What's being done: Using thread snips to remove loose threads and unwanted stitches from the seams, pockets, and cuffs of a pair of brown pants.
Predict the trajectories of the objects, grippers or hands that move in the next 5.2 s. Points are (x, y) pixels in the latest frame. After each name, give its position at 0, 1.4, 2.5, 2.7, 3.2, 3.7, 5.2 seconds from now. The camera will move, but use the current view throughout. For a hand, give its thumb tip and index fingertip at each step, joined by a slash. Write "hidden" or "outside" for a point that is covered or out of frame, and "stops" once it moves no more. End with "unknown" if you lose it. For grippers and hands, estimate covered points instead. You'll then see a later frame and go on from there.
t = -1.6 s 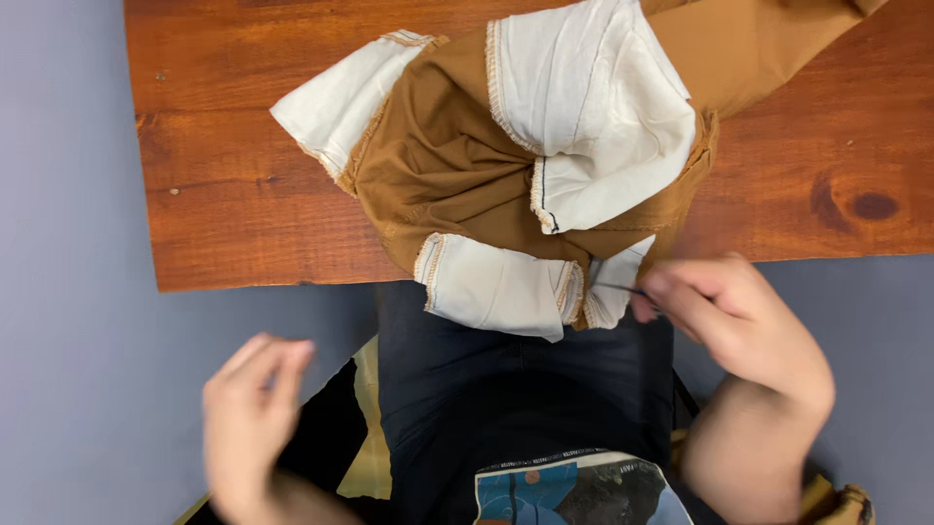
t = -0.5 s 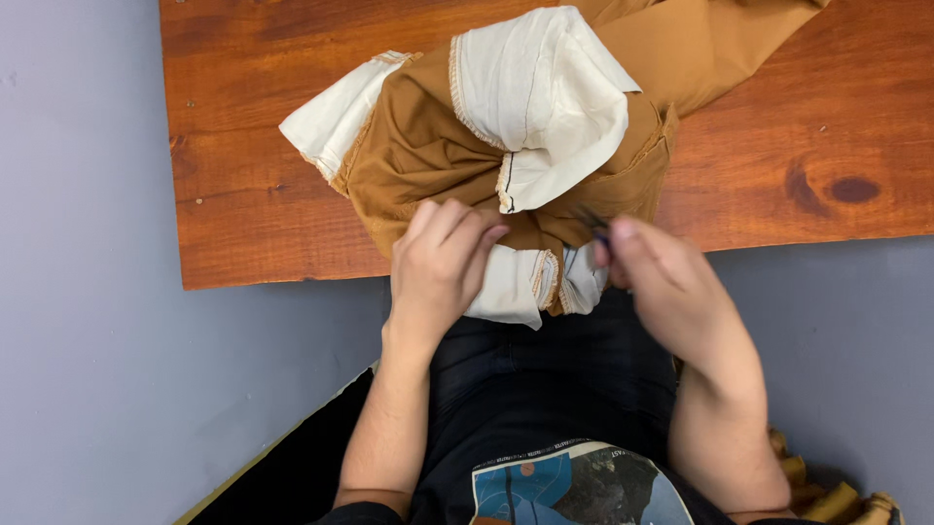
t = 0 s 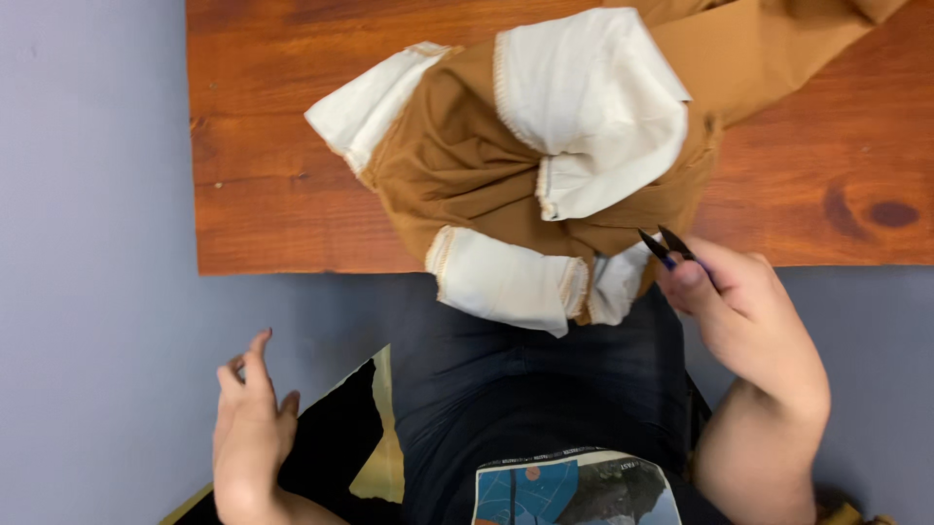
brown pants with white pocket linings: (537, 163) (537, 146) (560, 142) (570, 137) (575, 147) (556, 165) (556, 154)
blue thread snips: (674, 255) (737, 80) (698, 104) (810, 210) (714, 291) (704, 216) (830, 151)
left hand: (297, 383)/(281, 343) (576, 206)/(548, 165) (574, 218)/(589, 164) (597, 246)/(588, 149) (569, 178)/(566, 165) (567, 237)/(566, 206) (577, 201)/(563, 188)
right hand: (672, 266)/(673, 301) (676, 58)/(717, 82) (646, 107)/(676, 120) (714, 180)/(751, 180) (640, 261)/(653, 271) (677, 186)/(667, 194) (789, 99)/(716, 174)

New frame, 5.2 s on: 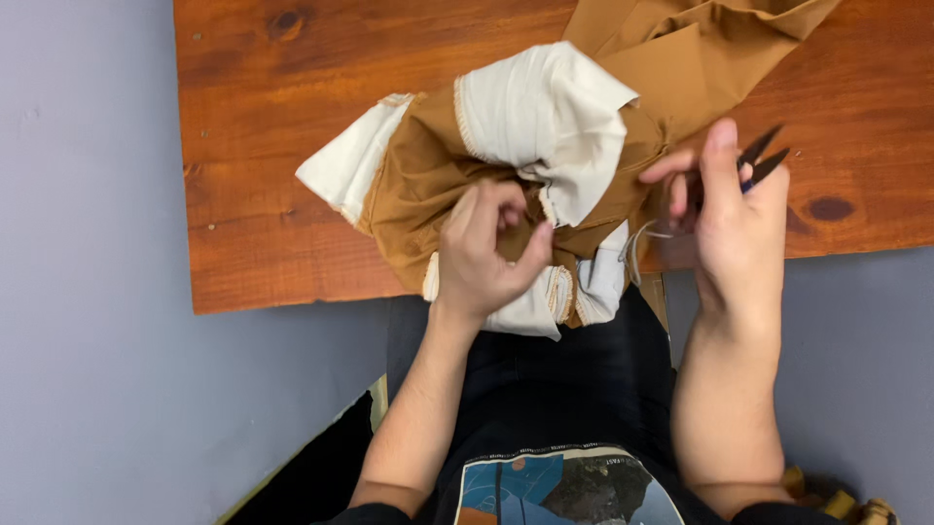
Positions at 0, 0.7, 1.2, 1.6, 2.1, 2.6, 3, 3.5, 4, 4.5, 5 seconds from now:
brown pants with white pocket linings: (525, 182) (534, 183) (509, 169) (496, 185) (498, 186) (517, 194) (528, 189) (519, 189) (528, 189) stops
blue thread snips: (752, 166) (662, 138) (636, 83) (646, 160) (661, 188) (702, 187) (705, 172) (724, 164) (714, 200) (629, 257) (663, 265)
left hand: (546, 222)/(533, 213) (565, 213)/(548, 178) (541, 198)/(521, 124) (541, 221)/(510, 167) (549, 216)/(543, 205) (597, 230)/(567, 184) (571, 238)/(550, 195) (538, 229)/(538, 193) (554, 228)/(564, 208) (540, 217)/(532, 245) (512, 232)/(521, 255)
right hand: (712, 126)/(663, 191) (584, 147)/(600, 123) (568, 91)/(630, 145) (575, 184)/(592, 145) (602, 185)/(605, 159) (665, 165)/(664, 165) (673, 152)/(671, 149) (684, 150)/(684, 146) (654, 172)/(650, 169) (616, 239)/(602, 228) (650, 211)/(634, 228)

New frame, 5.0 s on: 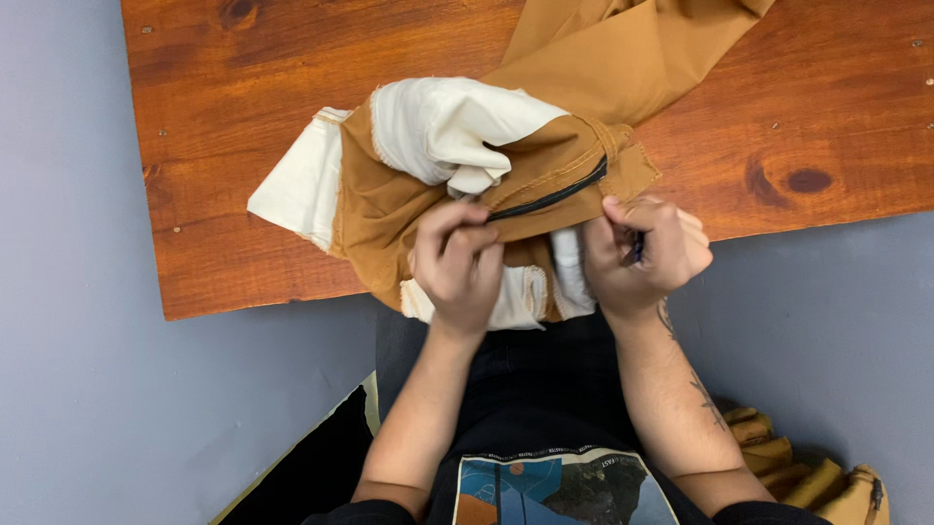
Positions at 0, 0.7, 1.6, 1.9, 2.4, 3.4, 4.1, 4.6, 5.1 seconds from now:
brown pants with white pocket linings: (496, 178) (490, 175) (483, 168) (490, 171) (488, 172) (492, 167) (497, 164) (532, 151) (538, 152)
blue thread snips: (636, 245) (582, 218) (584, 229) (560, 230) (574, 218) (646, 188) (625, 182) (710, 72) (674, 26)
left hand: (483, 219)/(493, 243) (508, 204)/(502, 186) (473, 182)/(482, 197) (492, 190)/(500, 203) (498, 185)/(501, 202) (550, 207)/(527, 169) (490, 168)/(504, 131) (506, 147)/(485, 99) (472, 119)/(495, 144)
right hand: (621, 191)/(606, 210) (542, 189)/(573, 161) (520, 218)/(578, 190) (504, 203)/(530, 248) (525, 202)/(549, 236) (604, 153)/(594, 151) (527, 169)/(598, 162) (639, 91)/(638, 86) (590, 87)/(640, 24)

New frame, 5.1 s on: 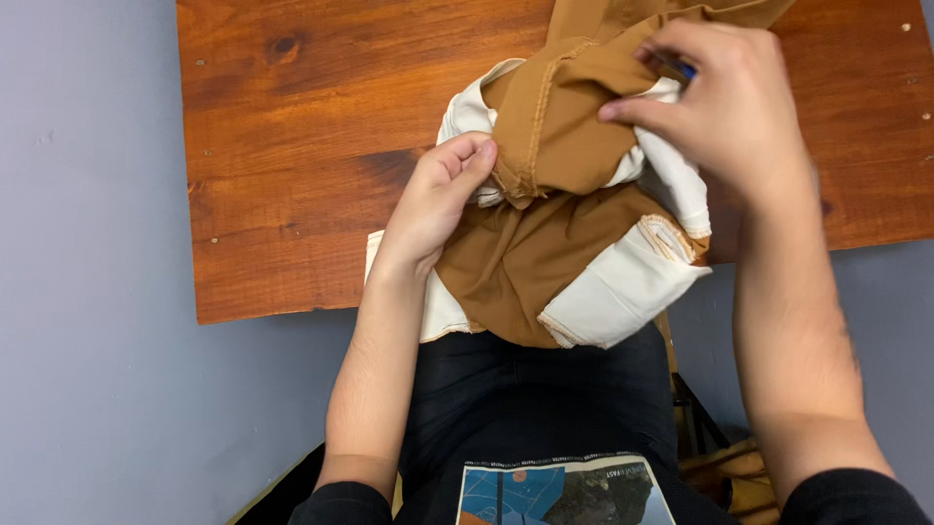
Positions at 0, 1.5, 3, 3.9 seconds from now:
brown pants with white pocket linings: (555, 175) (561, 187) (558, 195) (555, 198)
blue thread snips: (679, 67) (622, 248) hidden (625, 228)
left hand: (496, 144)/(515, 167) (549, 224)/(559, 218) (558, 248)/(561, 248) (519, 256)/(499, 233)
right hand: (603, 119)/(648, 65) (580, 245)/(591, 248) (580, 239)/(627, 264) (618, 244)/(606, 253)

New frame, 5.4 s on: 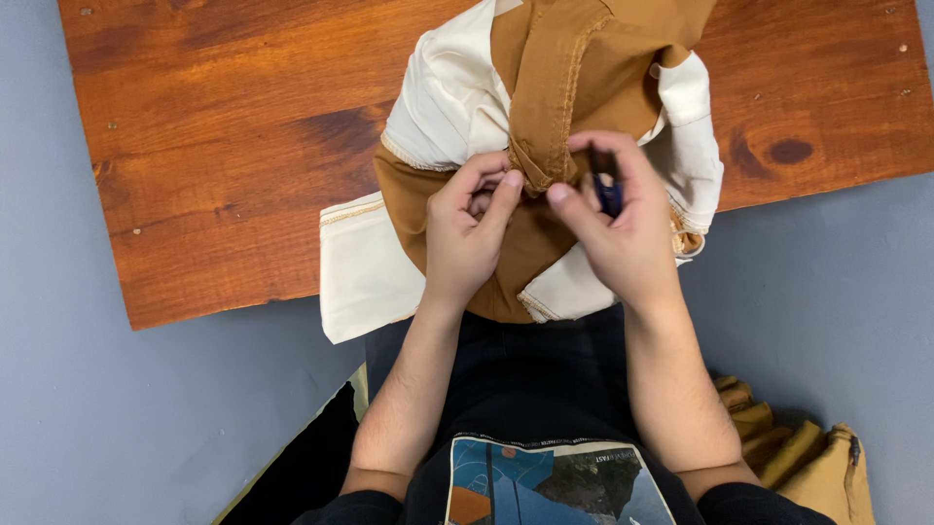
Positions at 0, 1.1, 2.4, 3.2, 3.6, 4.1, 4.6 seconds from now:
brown pants with white pocket linings: (552, 157) (550, 152) (549, 154) (550, 145) (556, 130) (557, 129) (570, 132)
blue thread snips: (607, 193) (612, 211) (641, 160) (643, 168) (641, 157) (668, 167) (657, 150)
left hand: (520, 175)/(522, 174) (563, 163)/(523, 177) (509, 170)/(503, 164) (502, 172)/(509, 177) (511, 178)/(514, 188) (582, 142)/(553, 121) (525, 153)/(517, 159)
right hand: (548, 185)/(570, 145) (630, 209)/(585, 233) (560, 149)/(570, 141) (580, 148)/(583, 147) (567, 143)/(576, 137) (605, 148)/(602, 149) (643, 157)/(596, 179)

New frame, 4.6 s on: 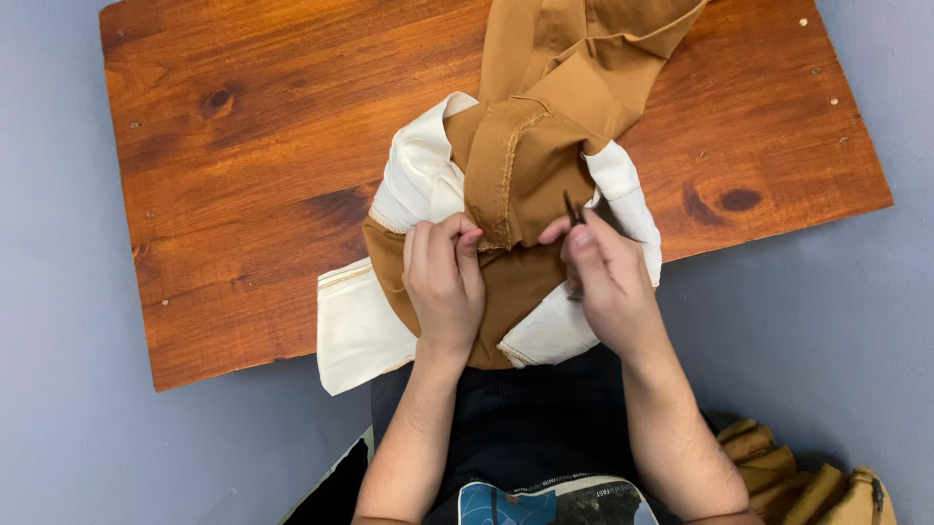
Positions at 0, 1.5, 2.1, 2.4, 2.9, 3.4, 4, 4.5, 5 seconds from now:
brown pants with white pocket linings: (514, 207) (510, 211) (506, 217) (513, 211) (524, 214) (529, 233) (536, 255) (546, 249) (498, 251)
blue thread snips: (576, 222) (537, 259) (676, 250) (735, 141) stops
left hand: (477, 227)/(473, 231) (468, 236)/(473, 240) (402, 226)/(402, 214) (356, 202)/(363, 182) (393, 155)/(433, 155) (420, 259)/(433, 227) (508, 311)/(505, 278) (459, 325)/(469, 267) (308, 243)/(285, 296)
right hand: (574, 225)/(543, 243) (549, 250)/(543, 301) (637, 245)/(650, 246) (719, 146)/(745, 161) (656, 162)/(653, 153) (599, 241)/(579, 205) (578, 271)/(581, 267) (646, 223)/(648, 228) (595, 370)/(596, 327)

